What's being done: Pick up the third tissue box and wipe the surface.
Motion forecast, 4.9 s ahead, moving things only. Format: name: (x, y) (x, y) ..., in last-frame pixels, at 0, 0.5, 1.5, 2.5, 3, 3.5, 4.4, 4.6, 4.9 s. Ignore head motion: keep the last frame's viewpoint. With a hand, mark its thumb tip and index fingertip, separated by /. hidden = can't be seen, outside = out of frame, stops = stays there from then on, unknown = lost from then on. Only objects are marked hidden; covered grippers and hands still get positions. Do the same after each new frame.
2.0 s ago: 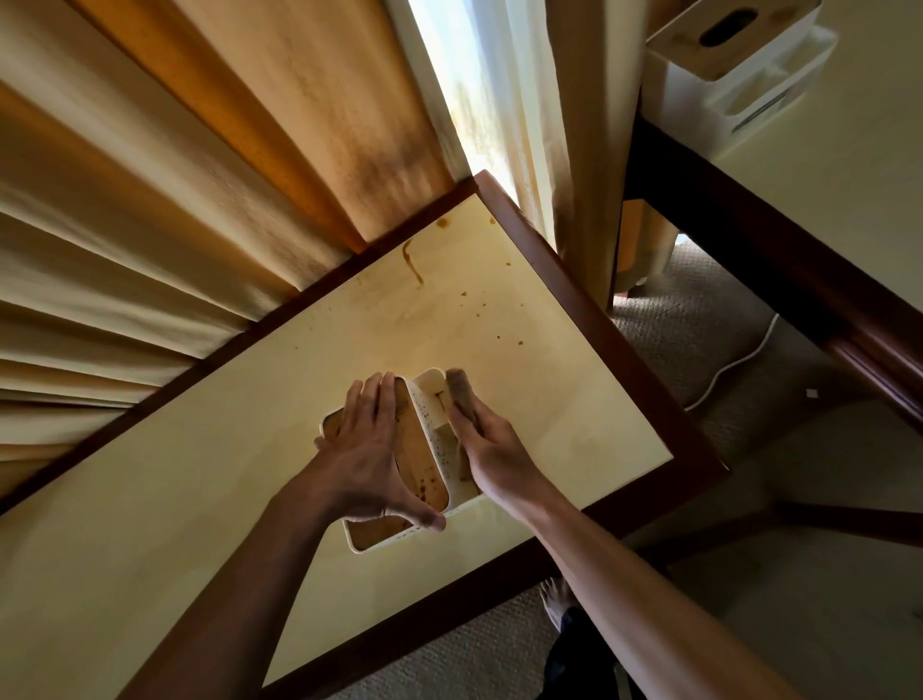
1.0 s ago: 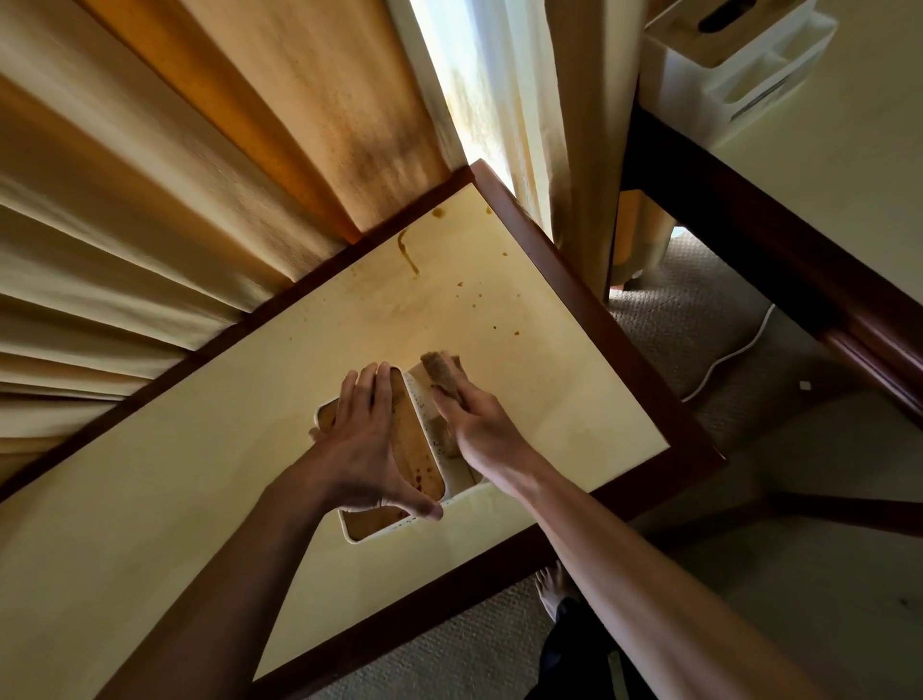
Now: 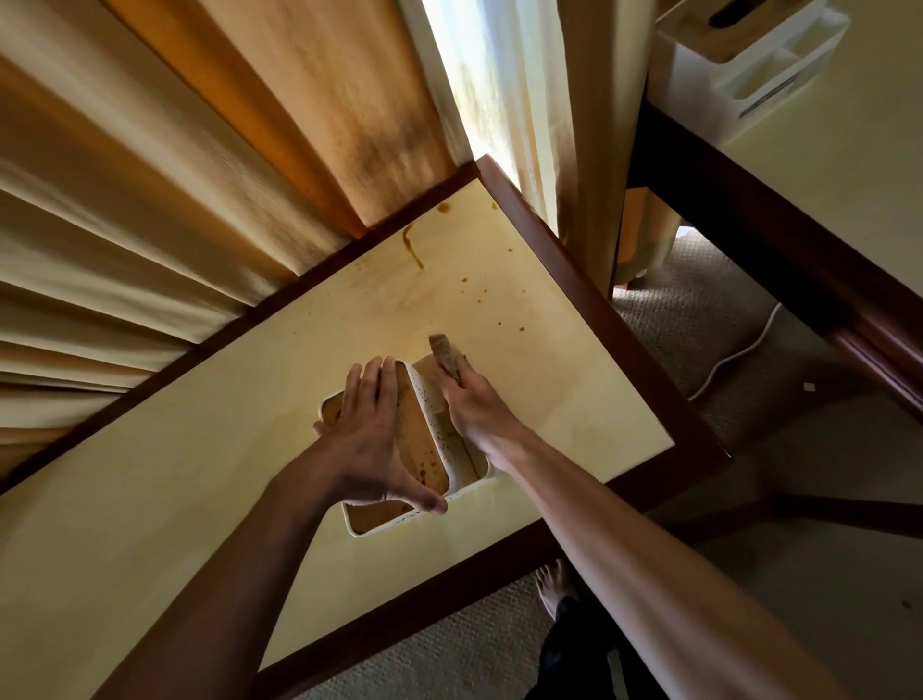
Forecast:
brown cleaning cloth: (444, 375) (475, 425) (418, 385) (407, 389) (412, 390) (473, 440) (437, 457) (443, 465) (438, 459)
left hand: (448, 511)/(391, 358) (449, 510)/(390, 356) (419, 525)/(360, 367) (419, 526)/(354, 370) (420, 524)/(357, 369) (419, 527)/(362, 373) stops
right hand: (425, 352)/(422, 344) (463, 408)/(464, 385) (390, 350)/(404, 373) (399, 375)/(395, 398) (413, 411)/(397, 405) (467, 416)/(445, 416) (424, 426)/(410, 440) (436, 443)/(412, 449) (430, 427)/(415, 436)

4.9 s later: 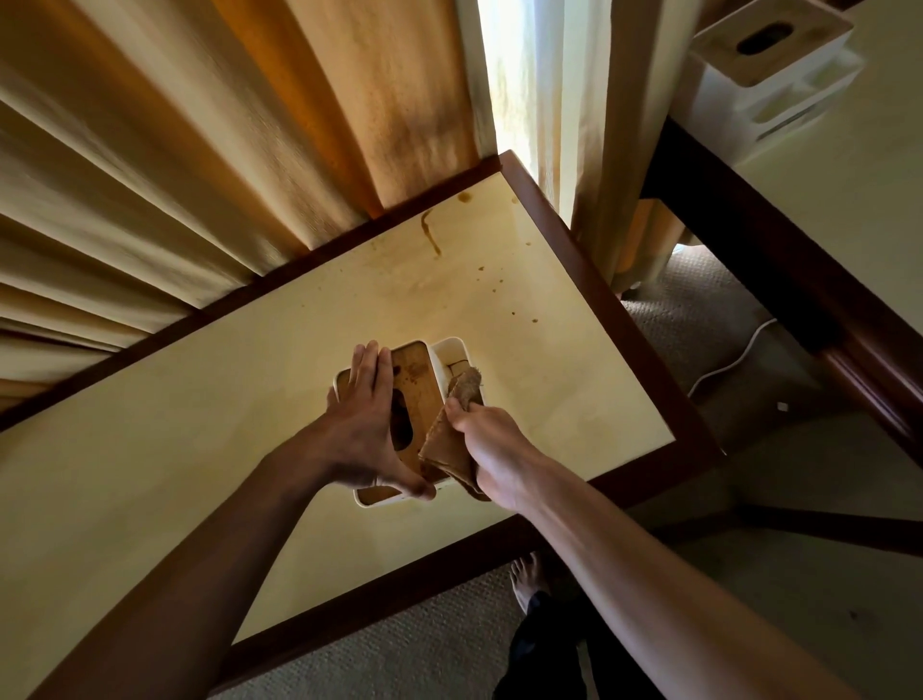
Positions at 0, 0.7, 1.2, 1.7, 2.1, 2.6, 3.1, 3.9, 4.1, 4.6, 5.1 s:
white tissue box with wooden lid: (405, 421) (405, 422) (394, 426) (386, 411) (391, 412) stops
brown cleaning cloth: (451, 436) (460, 451) (533, 374) (516, 376) (514, 392) (459, 424) (453, 393) (458, 420) (461, 416) (439, 354) (469, 436)
left hand: (436, 501)/(384, 347) (432, 498)/(383, 346) (442, 478)/(357, 350) (449, 393)/(309, 388) (462, 395)/(344, 342) (422, 472)/(389, 340) (424, 470)/(388, 339) (424, 471)/(388, 338) (427, 471)/(391, 341) (436, 471)/(384, 345) (437, 472)/(386, 345)
right hand: (446, 404)/(430, 411) (461, 428)/(438, 433) (543, 343)/(525, 346) (520, 351)/(504, 341) (534, 379)/(500, 374) (450, 413)/(428, 404) (453, 364)/(427, 375) (446, 407)/(441, 390) (454, 392)/(437, 399) (434, 344)/(409, 356) (454, 409)/(434, 427)

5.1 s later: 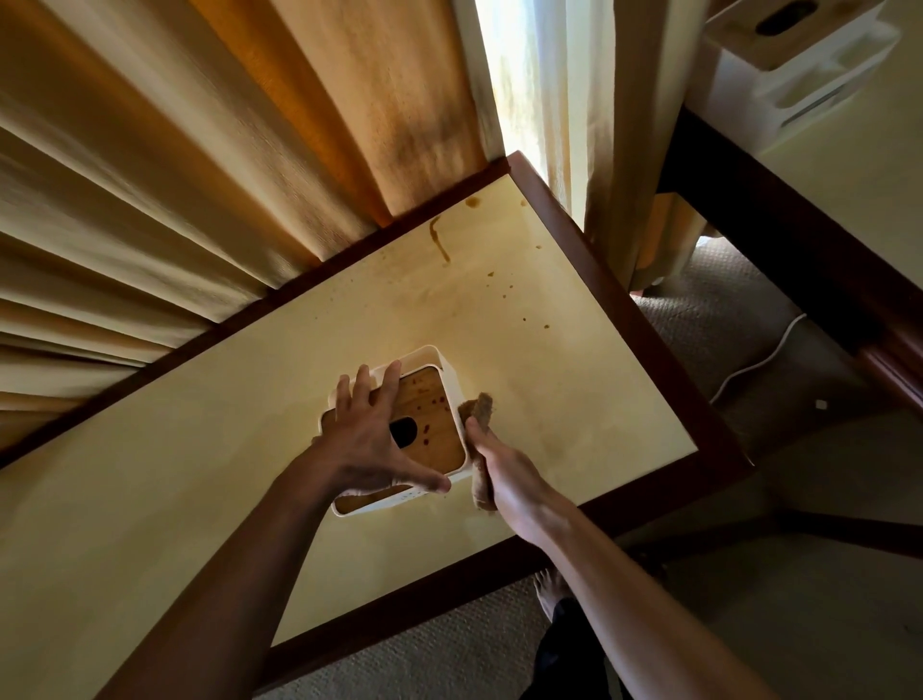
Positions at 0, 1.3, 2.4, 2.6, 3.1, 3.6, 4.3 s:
white tissue box with wooden lid: (399, 432) (399, 433) (369, 432) (368, 433) (370, 439) stops
brown cleaning cloth: (479, 449) (474, 438) (496, 413) (495, 414) (479, 434) (474, 438) (449, 445)
left hand: (447, 486)/(394, 357) (448, 487)/(395, 357) (422, 419)/(319, 399) (418, 402)/(307, 410) (429, 468)/(347, 351) (417, 497)/(374, 352) (426, 493)/(374, 353)
right hand: (462, 422)/(444, 439) (467, 416)/(441, 422) (494, 370)/(497, 365) (490, 376)/(490, 375) (476, 403)/(454, 417) (475, 407)/(451, 412) (445, 414)/(425, 448)

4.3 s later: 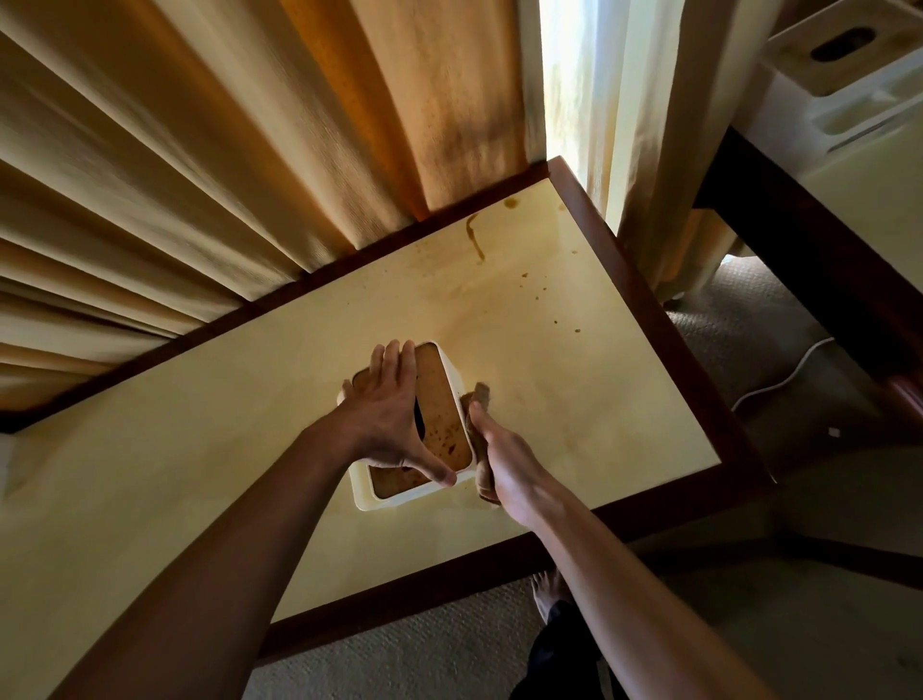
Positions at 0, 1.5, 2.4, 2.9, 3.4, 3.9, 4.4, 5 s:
brown cleaning cloth: (479, 437) (466, 397) (479, 434) (462, 373) (464, 393) (484, 433) (417, 350) (423, 400)
left hand: (455, 481)/(411, 342) (460, 482)/(413, 344) (459, 484)/(412, 343) (461, 483)/(413, 343) (460, 482)/(414, 344) (460, 483)/(411, 341) (409, 502)/(369, 363) (409, 502)/(367, 363)
right hand: (476, 407)/(455, 438) (448, 362)/(429, 386) (467, 412)/(439, 423) (440, 349)/(421, 379) (453, 391)/(427, 387) (475, 406)/(450, 417) (409, 359)/(410, 378) (416, 428)/(404, 380)

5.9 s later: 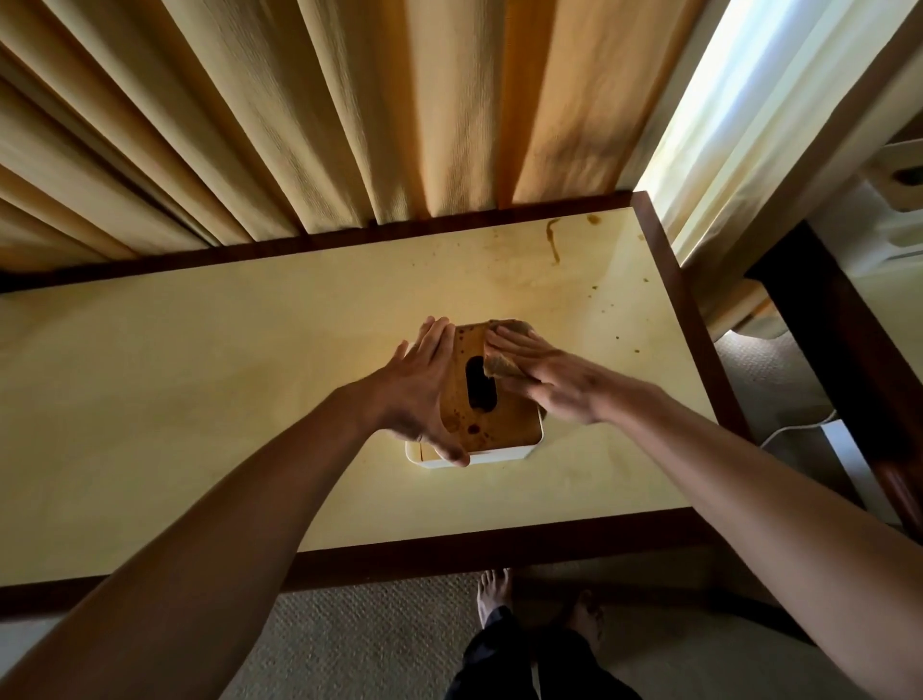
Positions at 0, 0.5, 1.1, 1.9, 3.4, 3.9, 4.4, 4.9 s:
brown cleaning cloth: (506, 354) (519, 418) (512, 371) (582, 342) (513, 370) stops
left hand: (470, 460)/(452, 323) (473, 461)/(452, 321) (472, 461)/(453, 321) (515, 426)/(404, 340) (463, 437)/(443, 321) stops
right hand: (500, 377)/(484, 334) (522, 449)/(497, 399) (504, 402)/(489, 354) (591, 322)/(572, 336) (506, 408)/(499, 351) (507, 409)/(498, 352) (513, 406)/(495, 357) (509, 405)/(495, 346)

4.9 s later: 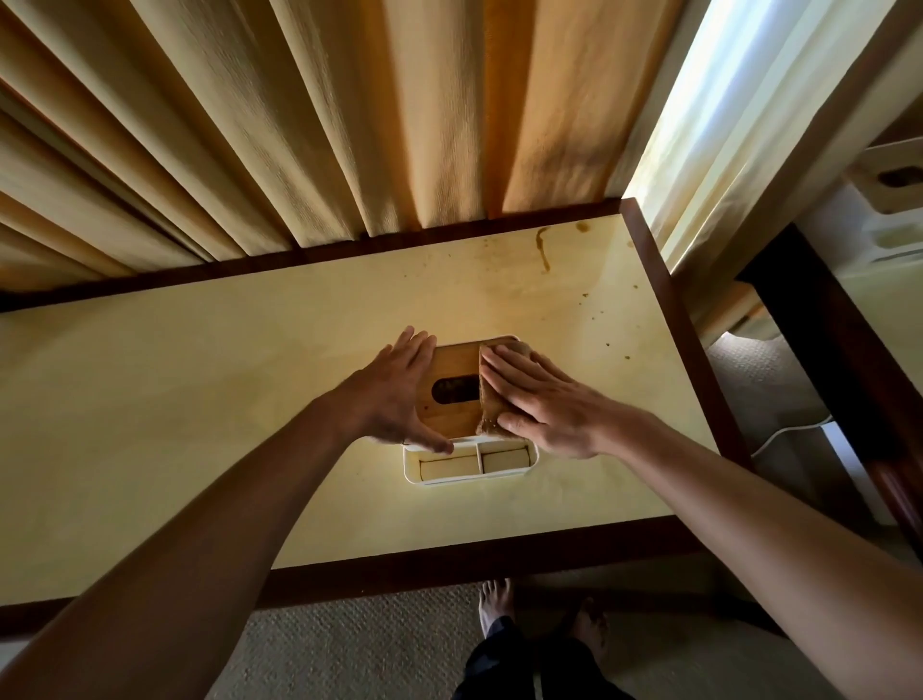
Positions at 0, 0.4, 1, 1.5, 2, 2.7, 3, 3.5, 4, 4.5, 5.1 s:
brown cleaning cloth: (502, 387) (503, 373) (546, 357) (558, 344) (502, 332) (496, 373) (501, 412) (486, 348) (499, 418) stops
left hand: (453, 451)/(432, 335) (453, 448)/(432, 333) (477, 436)/(393, 366) (515, 402)/(394, 375) (446, 482)/(422, 339) (442, 471)/(427, 329) stops
right hand: (497, 415)/(483, 357) (497, 401)/(482, 356) (558, 339)/(536, 350) (571, 327)/(559, 343) (511, 319)/(494, 332) (480, 408)/(459, 366) (492, 461)/(465, 411) (470, 372)/(458, 325) (490, 467)/(465, 426) (499, 462)/(472, 424) (496, 455)/(475, 424)

